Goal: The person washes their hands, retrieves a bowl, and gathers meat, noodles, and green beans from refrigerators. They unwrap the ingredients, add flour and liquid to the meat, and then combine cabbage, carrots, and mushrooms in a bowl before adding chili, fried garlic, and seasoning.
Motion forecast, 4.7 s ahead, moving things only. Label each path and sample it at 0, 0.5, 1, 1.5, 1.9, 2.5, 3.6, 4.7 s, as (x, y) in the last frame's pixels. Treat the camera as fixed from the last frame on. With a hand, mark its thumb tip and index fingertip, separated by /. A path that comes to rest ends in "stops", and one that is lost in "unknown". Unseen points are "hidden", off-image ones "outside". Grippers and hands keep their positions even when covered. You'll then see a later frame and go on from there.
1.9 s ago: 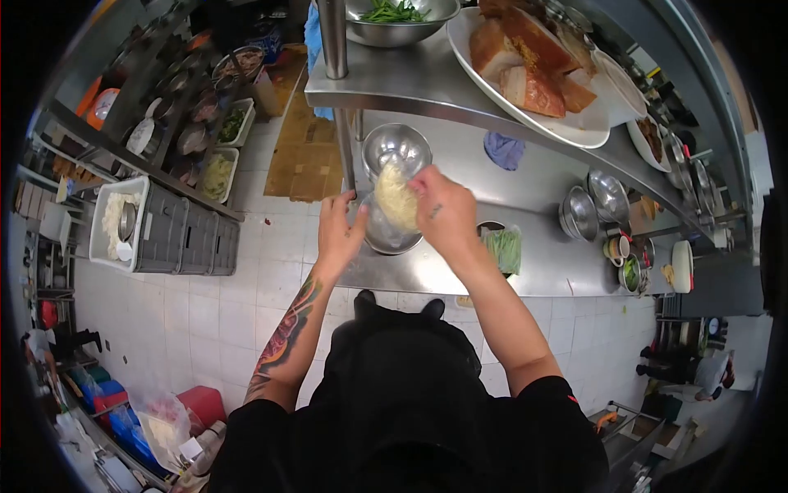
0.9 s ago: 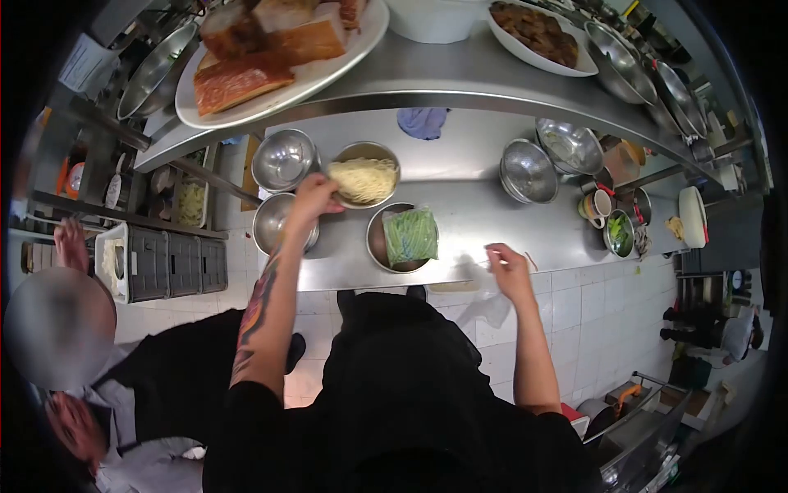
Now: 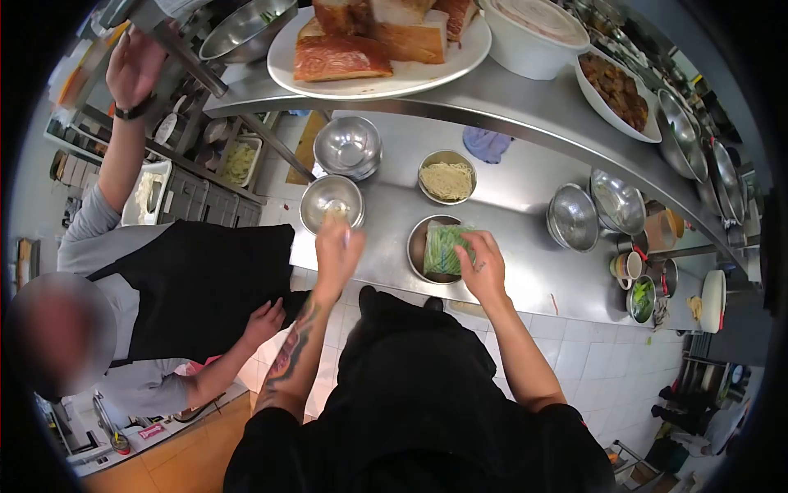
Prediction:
steel bowl (for green beans): (347, 145) (347, 145) (350, 138) (477, 222) (521, 235) stops
green beans: (446, 249) (446, 249) (446, 249) (446, 249) (459, 252) (526, 261) (540, 274) (591, 276)
clear plastic bean bag: (447, 248) (447, 248) (447, 248) (447, 248) (460, 251) (517, 261) (533, 264) (572, 270)
left hand: (358, 223)/(348, 228) (319, 129)/(318, 125) (321, 124)/(321, 115) (437, 226)/(430, 228) (449, 274)/(466, 227) (500, 241)/(494, 229) (538, 237)/(532, 244) (503, 214)/(505, 206)
right hand: (461, 245)/(465, 235) (481, 288)/(486, 279) (513, 307)/(515, 303) (497, 241)/(505, 231) (517, 269)/(512, 267) (545, 263)/(531, 253) (525, 279)/(548, 244) (609, 284)/(600, 274)

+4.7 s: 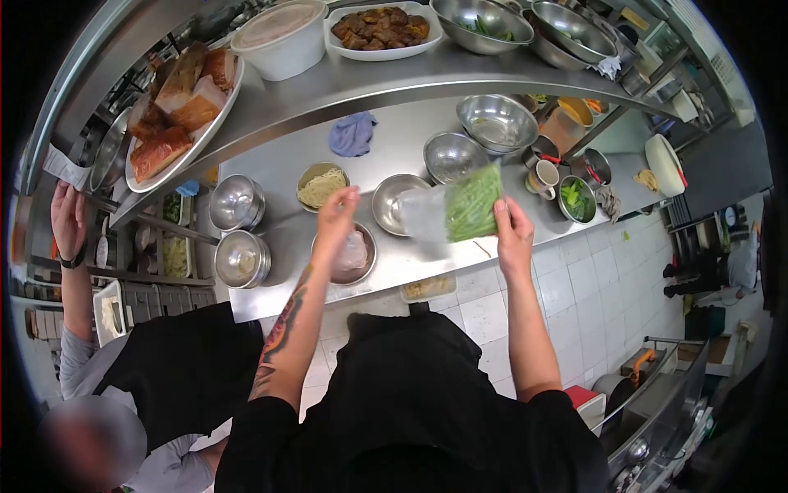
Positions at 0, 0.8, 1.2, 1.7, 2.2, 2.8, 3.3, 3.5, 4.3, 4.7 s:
steel bowl (for green beans): (399, 203) (399, 203) (399, 203) (399, 203) (399, 203) (399, 203) (399, 203) (402, 202) (384, 181) (384, 181)
green beans: (473, 203) (396, 203) (398, 200) (393, 203) (393, 203) (393, 203) (393, 203) (391, 198) (385, 179) (385, 179)
clear plastic bean bag: (454, 208) (394, 194) (395, 188) (384, 180) (396, 149) (357, 206) (278, 261) (299, 307) hidden hidden
steel bowl (for meat): (348, 253) (348, 253) (348, 253) (348, 253) (348, 253) (348, 253) (348, 253) (348, 253) (346, 257) (447, 280)
raw pink meat: (352, 253) (352, 253) (352, 253) (352, 253) (352, 253) (352, 253) (352, 253) (352, 253) (327, 253) (558, 276)
clear plastic meat bag: (352, 250) (352, 250) (352, 250) (352, 250) (352, 250) (352, 250) (352, 250) (352, 250) (332, 254) (507, 274)
left hand: (363, 194)/(365, 186) (390, 177)/(396, 176) (388, 163)/(395, 160) (377, 143)/(386, 139) (381, 160)/(371, 132) (353, 190)/(351, 183) (287, 254)/(285, 248) (296, 280)/(300, 276) (341, 250)/(335, 245) (444, 268)/(444, 264)
right hand: (497, 201)/(486, 197) (413, 187)/(414, 186) (414, 167)/(418, 167) (412, 160)/(423, 156) (426, 140)/(425, 142) (364, 216)/(363, 207) (405, 233)/(405, 235) (419, 215)/(424, 218) (372, 244)/(369, 233) (472, 275)/(476, 269)

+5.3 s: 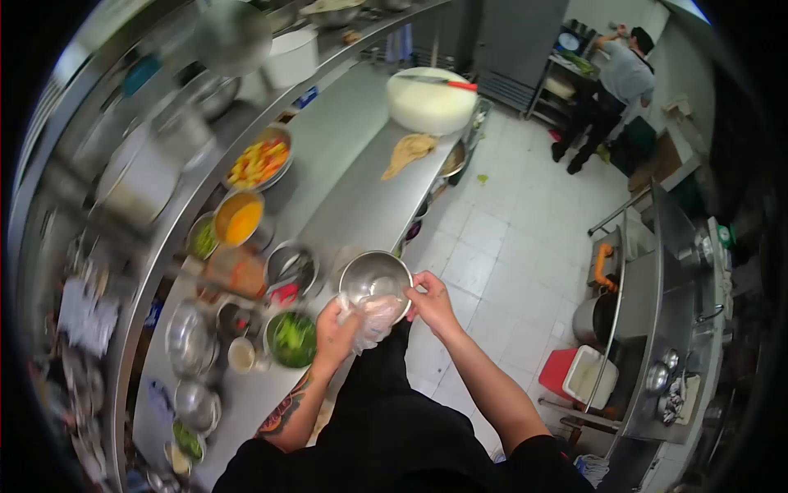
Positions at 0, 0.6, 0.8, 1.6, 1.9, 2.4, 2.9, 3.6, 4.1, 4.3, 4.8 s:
steel bowl (for meat): (376, 287) (381, 176) (381, 176) (381, 176) (381, 176) (381, 176) (381, 176) (381, 176) (384, 186) (387, 242) outside
raw pink meat: (378, 316) (416, 113) (425, 99) (434, 90) (464, 49) (439, 86) (420, 100) (387, 166) (382, 197) (389, 246) outside
clear plastic meat bag: (372, 318) (412, 109) (422, 95) (435, 89) (465, 47) (439, 82) (420, 98) (375, 144) (464, 67) hidden hidden
red-handled knife: (441, 81) (441, 81) (433, 78) (433, 93) (480, 95) (439, 70) (435, 76) (435, 76) (435, 76) (435, 76) hidden
left hand: (359, 309)/(358, 308) (406, 104)/(398, 108) (416, 89)/(414, 95) (430, 97)/(430, 105) (463, 44)/(460, 41) (431, 73)/(414, 73) (407, 95)/(401, 99) (364, 167)/(355, 173) (391, 210)/(387, 213) (402, 265)/(394, 265) outside
right hand: (406, 286)/(414, 285) (458, 102)/(459, 98) (456, 86)/(455, 78) (460, 93)/(457, 92) (493, 94)/(489, 93) (465, 77)/(457, 70) (426, 86)/(418, 88) (382, 135)/(382, 131) (470, 64)/(473, 63) (503, 126)/(505, 128) (349, 374)/(358, 368)

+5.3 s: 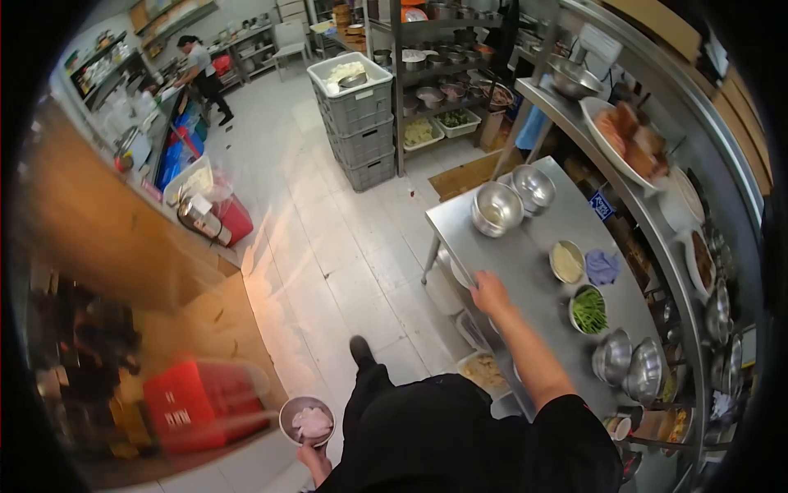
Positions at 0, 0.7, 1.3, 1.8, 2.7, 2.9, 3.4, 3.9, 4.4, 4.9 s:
steel bowl (for meat): (307, 423) (342, 99) (404, 80) (419, 73) (444, 83) (443, 95) (425, 92) (417, 82) (419, 84) (426, 90)
raw pink meat: (311, 423) (344, 114) (404, 93) (418, 86) (442, 86) (441, 100) (423, 97) (416, 87) (418, 89) (424, 94)
translucent squeeze bottle: hidden (383, 2) (383, 2) (383, 2) (383, 2) (384, 0) (368, 2) (376, 66) (369, 65) (361, 14)
left hand: (312, 434)/(302, 424) (329, 120)/(329, 114) (392, 89)/(395, 89) (412, 83)/(408, 84) (389, 35)/(390, 35) (387, 6)/outside (377, 0)/outside (367, 67)/(383, 59) (361, 66)/(375, 60) (370, 15)/(363, 9)
right hand: (473, 291)/(478, 281) (451, 237)/(458, 240) (408, 66)/(410, 61) (407, 60)/(406, 61) (452, 83)/(451, 85) (449, 98)/(448, 100) (434, 98)/(437, 99) (431, 88)/(433, 91) (433, 90)/(434, 94) (436, 95)/(436, 97)

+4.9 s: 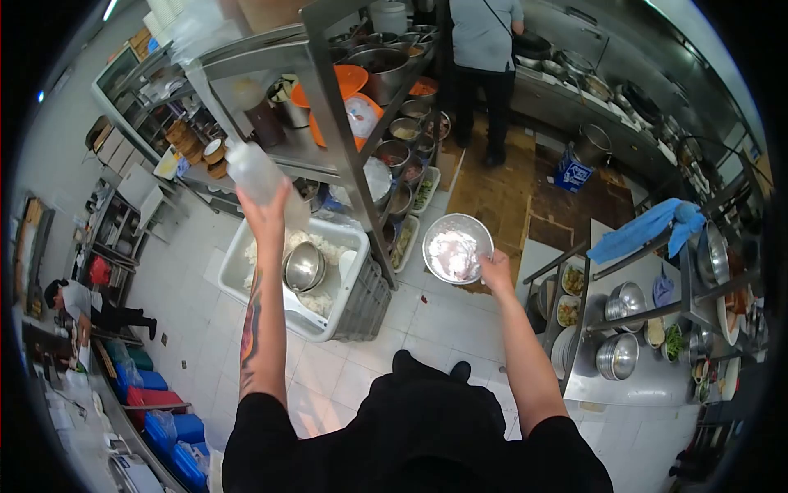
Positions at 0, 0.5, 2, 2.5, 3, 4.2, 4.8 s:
steel bowl (for meat): (458, 249) (464, 263) (455, 270) (447, 268) stops
raw pink meat: (454, 254) (462, 267) (445, 268) stops
translucent squeeze bottle: (262, 181) (271, 118) stops
left hand: (290, 179)/(254, 165) (323, 170)/(297, 150) (444, 294)/(432, 260) stops
right hand: (480, 252)/(477, 252) (488, 269)/(485, 263) (453, 281)/(444, 250) (447, 278)/(442, 249) (448, 282)/(440, 263) (445, 273)/(437, 258) (443, 286)/(439, 262)

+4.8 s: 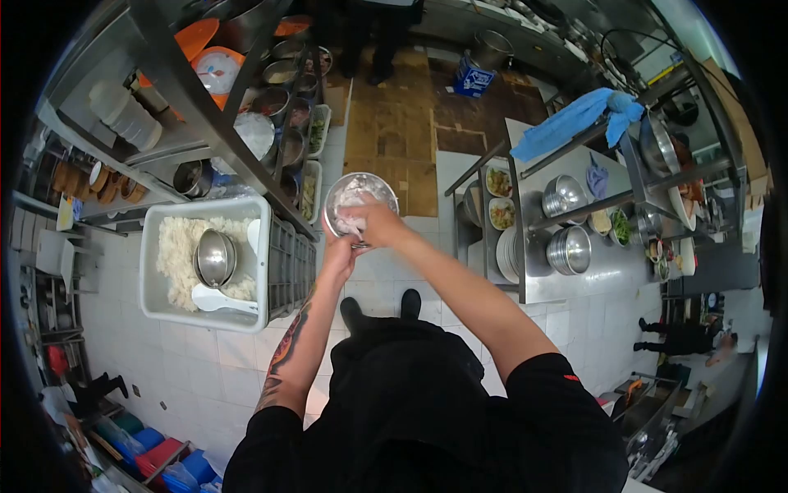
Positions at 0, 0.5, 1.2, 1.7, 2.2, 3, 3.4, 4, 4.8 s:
steel bowl (for meat): (362, 208) (441, 237) (601, 328) (635, 277) (589, 173) hidden hidden hidden hidden
raw pink meat: (352, 207) (434, 227) (601, 323) (634, 278) (589, 173) hidden hidden hidden hidden
left hand: (360, 239)/(334, 203) (427, 268)/(410, 223) (592, 338)/(593, 309) (630, 276)/(627, 263) (583, 177)/(582, 171) (675, 335)/(675, 336) (683, 403)/(683, 405) (651, 449)/(646, 449) (646, 450)/(643, 450)
right hand: (362, 227)/(349, 202) (436, 241)/(430, 225) (600, 332)/(603, 317) (660, 298)/(659, 292) (653, 376)/(654, 374) (654, 441)/(654, 438) (656, 444)/(655, 445) (644, 450)/(643, 450) (643, 448)/(642, 448)

